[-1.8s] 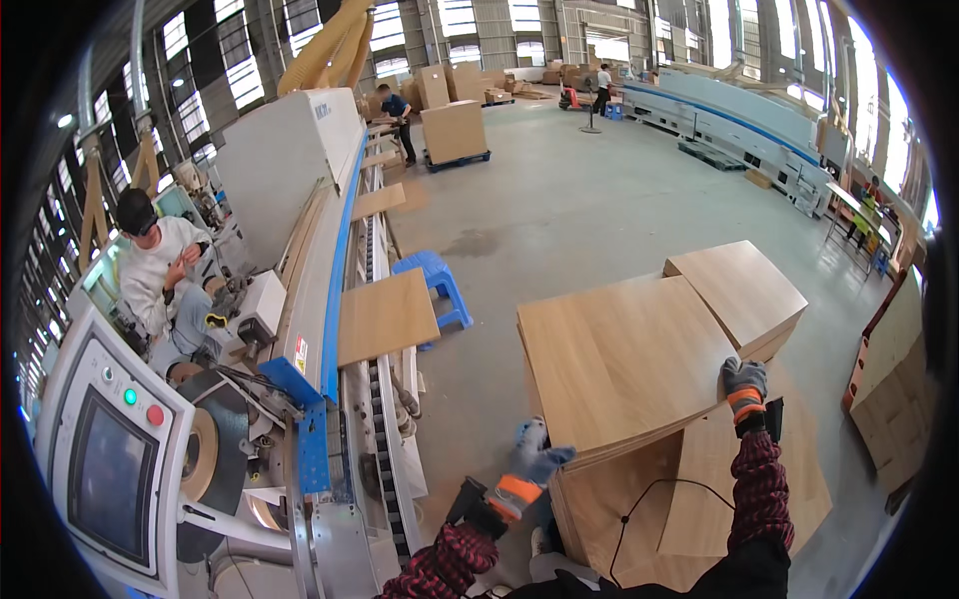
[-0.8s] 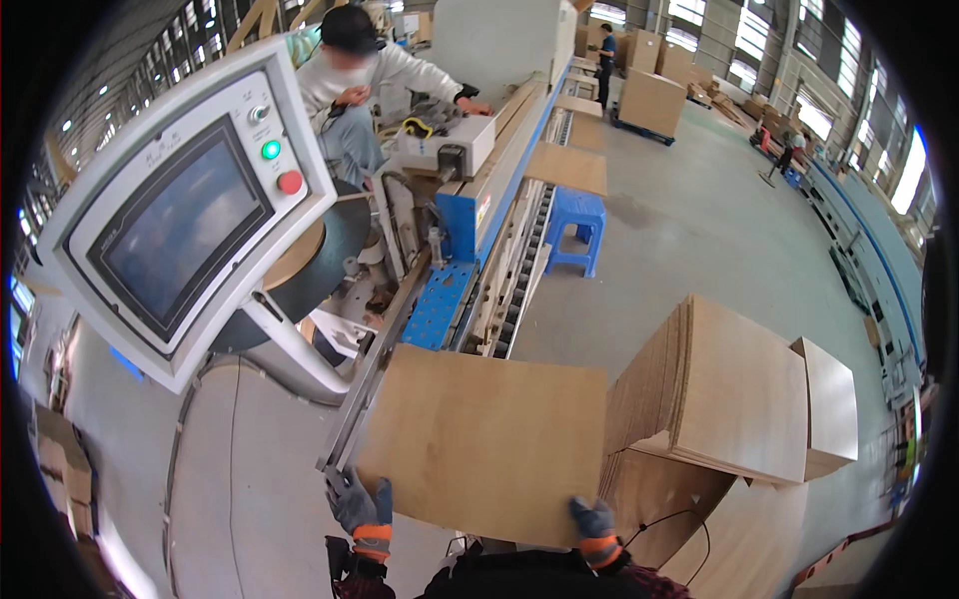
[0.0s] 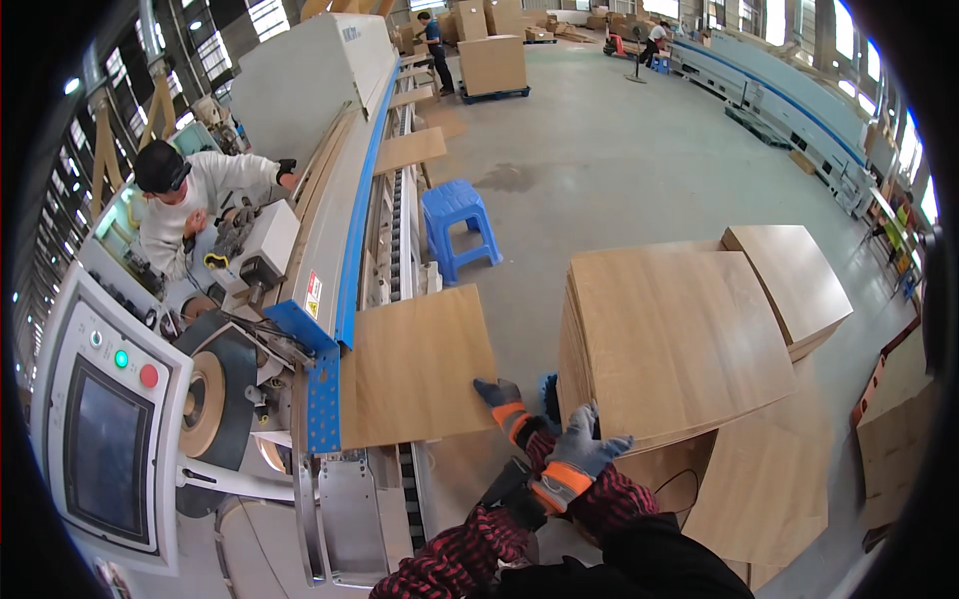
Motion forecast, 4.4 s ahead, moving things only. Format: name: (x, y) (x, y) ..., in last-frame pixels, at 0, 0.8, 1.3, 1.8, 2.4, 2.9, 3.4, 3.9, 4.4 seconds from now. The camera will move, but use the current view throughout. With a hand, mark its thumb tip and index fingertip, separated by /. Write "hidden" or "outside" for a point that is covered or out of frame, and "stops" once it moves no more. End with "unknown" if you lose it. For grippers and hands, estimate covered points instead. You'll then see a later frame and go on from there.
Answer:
light wood-grain panel: (415, 367) (403, 133) stops
light wood-grain panel: (682, 341) (564, 454) (424, 504) (413, 429) (411, 376) (390, 125) stops
light wood-grain panel: hidden (683, 336) (683, 336) (683, 336) (676, 333) (681, 344) (499, 499) (393, 500) (411, 429)
left hand: (619, 434)/(606, 412) (433, 558)/(443, 555) (364, 580)/(352, 572) (500, 493)/(498, 473) (608, 422)/(591, 383) (582, 416)/(578, 415) (418, 586)/(419, 585) (379, 562)/(372, 552) (608, 450)/(592, 436)
right hand: (480, 380)/(481, 379) (710, 488)/(694, 475) (528, 513)/(524, 509) (506, 448)/(499, 445) (473, 380)/(466, 381) (570, 456)/(555, 463) (679, 498)/(653, 477) (519, 512)/(514, 507) (510, 470)/(505, 465)

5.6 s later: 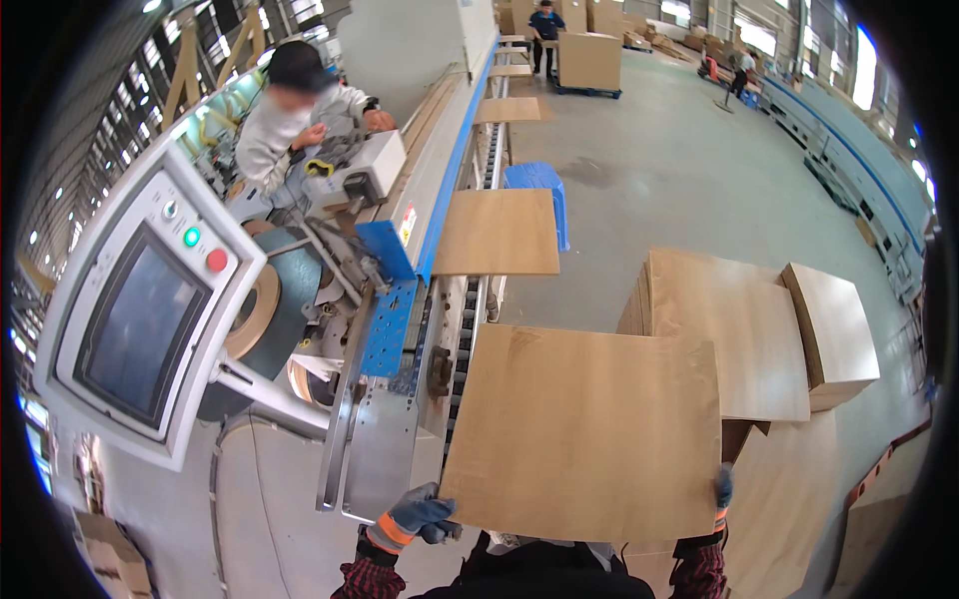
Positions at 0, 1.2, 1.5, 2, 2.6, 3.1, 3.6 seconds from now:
light wood-grain panel: (584, 431) (445, 393) (473, 341) (509, 92) stops
light wood-grain panel: (734, 326) (734, 326) (734, 326) (720, 338) (612, 430) (445, 461) (462, 377)
left hand: (455, 505)/(459, 507) (414, 477)/(399, 463) (614, 393)/(605, 394) (659, 385)/(641, 390) (493, 480)/(502, 476) (370, 508)/(361, 496) (597, 430)/(601, 421)
right hand: (711, 471)/(699, 460) (554, 438)/(545, 435) (548, 387)/(542, 381) (561, 337)/(558, 329) (711, 498)/(696, 476) (563, 489)/(557, 481) (545, 427)/(542, 417)

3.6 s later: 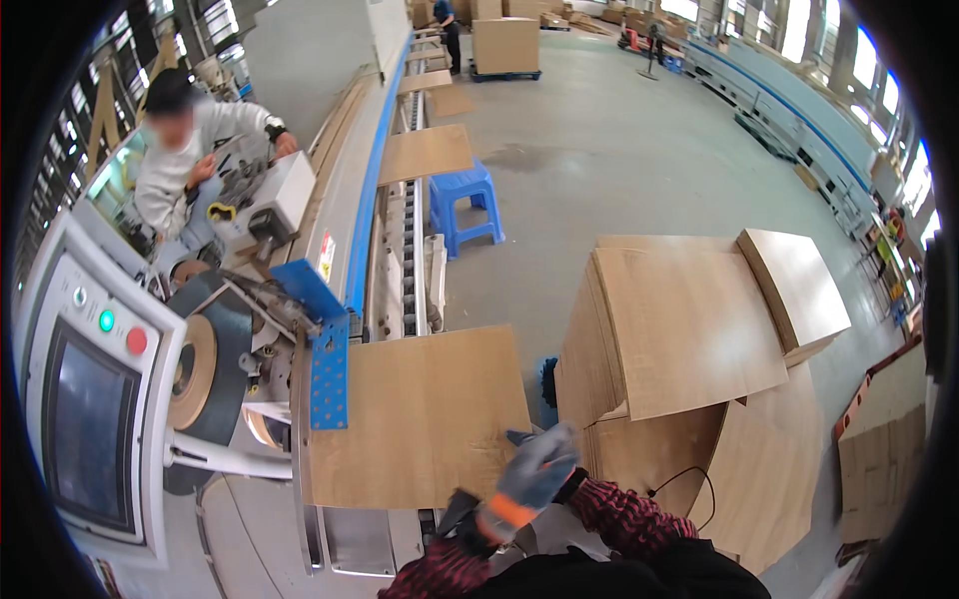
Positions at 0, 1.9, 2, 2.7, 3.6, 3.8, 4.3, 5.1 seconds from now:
light wood-grain panel: (420, 418) (460, 55) (460, 55) (460, 55) (460, 55) (460, 55) (460, 55) hidden
light wood-grain panel: (689, 326) (399, 470) (412, 455) (444, 382) (424, 74) stops
light wood-grain panel: hidden (688, 310) (688, 310) (688, 310) (713, 308) (700, 309) (684, 337) (517, 471)
left hand: (575, 451)/(577, 439) (417, 536)/(419, 536) (430, 529)/(433, 531) (421, 470)/(414, 483) (621, 412)/(614, 407) (638, 420)/(626, 408) (664, 447)/(651, 428) (423, 547)/(419, 538)
right hand: (518, 445)/(512, 434) (530, 467)/(521, 458) (529, 459)/(520, 451) (510, 404)/(500, 405) (612, 231)/(625, 242) (603, 243)/(622, 258) (748, 303)/(765, 309) (649, 471)/(652, 479)

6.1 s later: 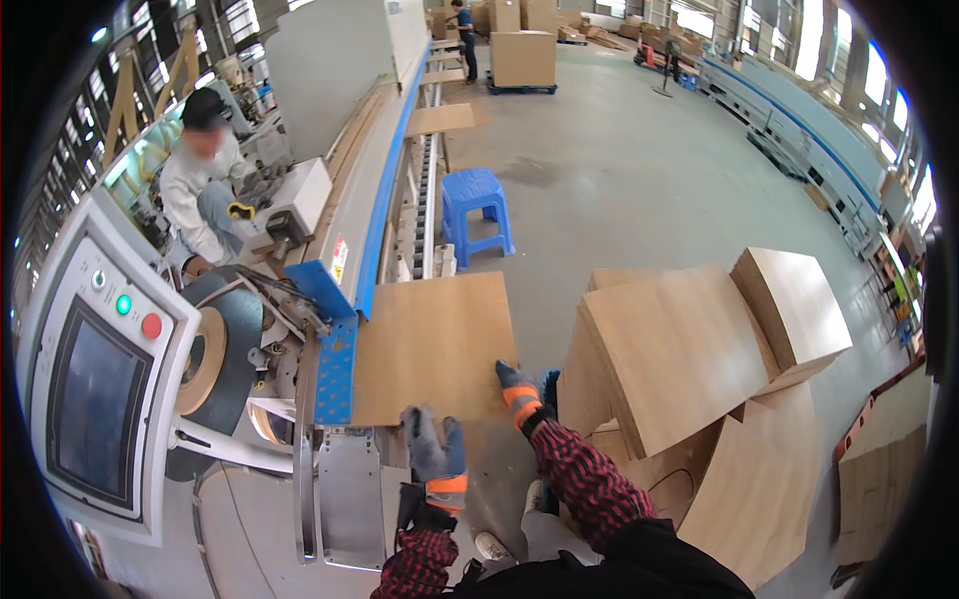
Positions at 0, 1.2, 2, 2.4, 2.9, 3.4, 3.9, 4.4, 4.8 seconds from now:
light wood-grain panel: (430, 347) (434, 97) stops
light wood-grain panel: (677, 352) (602, 383) (388, 449) (418, 367) (436, 173) stops
light wood-grain panel: hidden (665, 352) (665, 352) (665, 352) (675, 349) (674, 353) (663, 352) (611, 369) (468, 478)
left hand: (448, 426)/(426, 410) (515, 436)/(528, 446) (455, 508)/(442, 492) (612, 435)/(594, 403) (628, 338)/(598, 289) (619, 327)/(593, 299) (611, 327)/(571, 302) (539, 404)/(535, 404) (381, 518)/(357, 517)
right hand: (498, 365)/(512, 366) (707, 393)/(712, 397) (513, 471)/(514, 475) (499, 398)/(509, 405) (544, 481)/(545, 488) (644, 452)/(647, 457) (726, 383)/(737, 375) (706, 379)/(721, 382) (591, 475)/(590, 483)

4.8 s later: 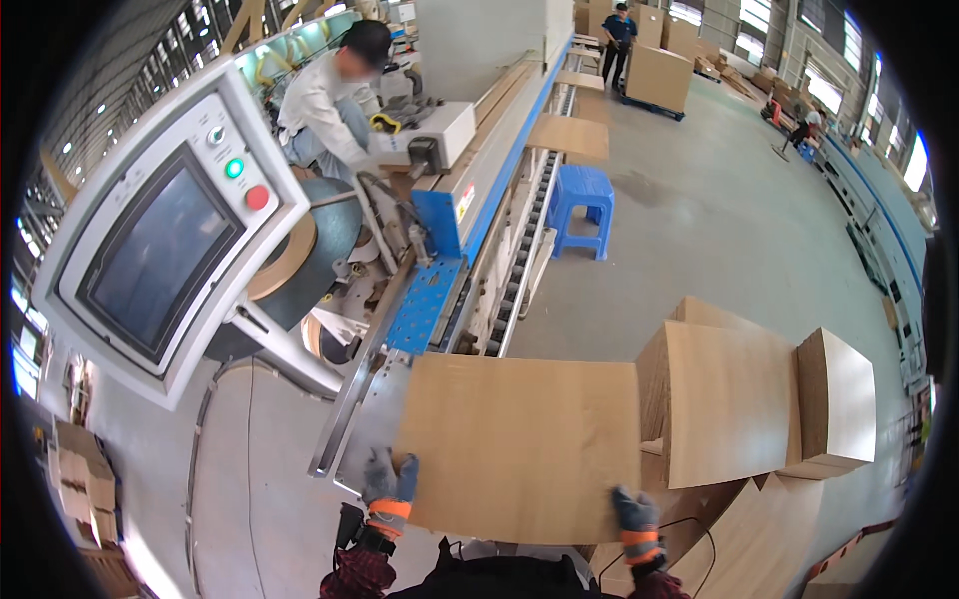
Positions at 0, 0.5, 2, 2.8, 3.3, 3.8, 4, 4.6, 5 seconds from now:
light wood-grain panel: (517, 446) (484, 353) (593, 102) stops
light wood-grain panel: (730, 401) (730, 401) (617, 434) (499, 362) (566, 315) (617, 251) stops
light wood-grain panel: hidden hidden (729, 397) (729, 397) (729, 397) (711, 400) (662, 413) (463, 424) (498, 372)
left hand: (414, 455)/(389, 446) (511, 511)/(509, 507) (477, 457)/(479, 471) (494, 463)/(463, 416) (494, 388)/(469, 341) (624, 430)/(624, 431) (560, 433)/(562, 427) (466, 521)/(445, 479) (478, 471)/(453, 421)
right hand: (621, 487)/(617, 495) (567, 398)/(567, 405) (685, 482)/(685, 492) (559, 415)/(561, 428) (642, 390)/(655, 380) (768, 425)/(779, 437) (726, 456)/(733, 465) (545, 473)/(545, 479) (554, 417)/(556, 434)

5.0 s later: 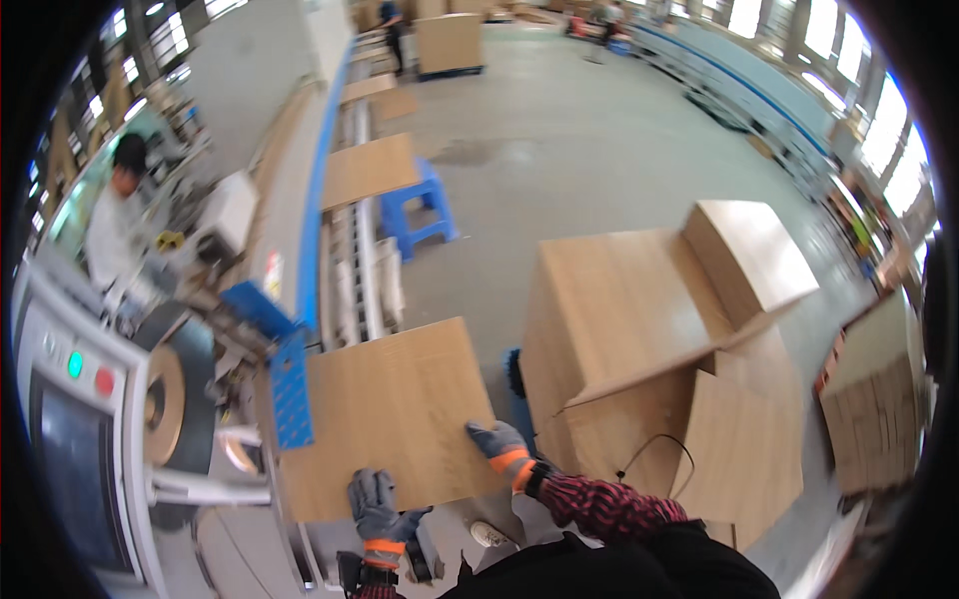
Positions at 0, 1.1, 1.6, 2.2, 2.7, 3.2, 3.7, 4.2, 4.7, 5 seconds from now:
light wood-grain panel: (390, 419) (343, 311) (383, 101) stops
light wood-grain panel: (760, 250) (744, 270) (745, 289) (737, 261) (638, 324) (413, 470) (344, 390) (416, 291) (510, 175) (510, 175)
light wood-grain panel: hidden hidden hidden hidden (724, 264) (724, 264) (724, 264) (736, 274) (727, 269) (713, 284)
left hand: (432, 511)/(382, 479) (364, 379)/(342, 348) (625, 350)/(616, 319) (675, 268)/(660, 256) (528, 394)/(528, 386) (393, 558)/(359, 552) (399, 456)/(370, 437) (388, 357)/(361, 348) (662, 252)/(649, 247) (641, 277)/(622, 271)
right hand: (470, 426)/(484, 436) (799, 274)/(815, 284) (822, 286)/(822, 291) (790, 372)/(791, 373) (731, 427)/(722, 432) (562, 485)/(562, 487) (488, 417)/(482, 422) (771, 315)/(788, 323) (779, 332)/(789, 350) (768, 354)/(778, 368)

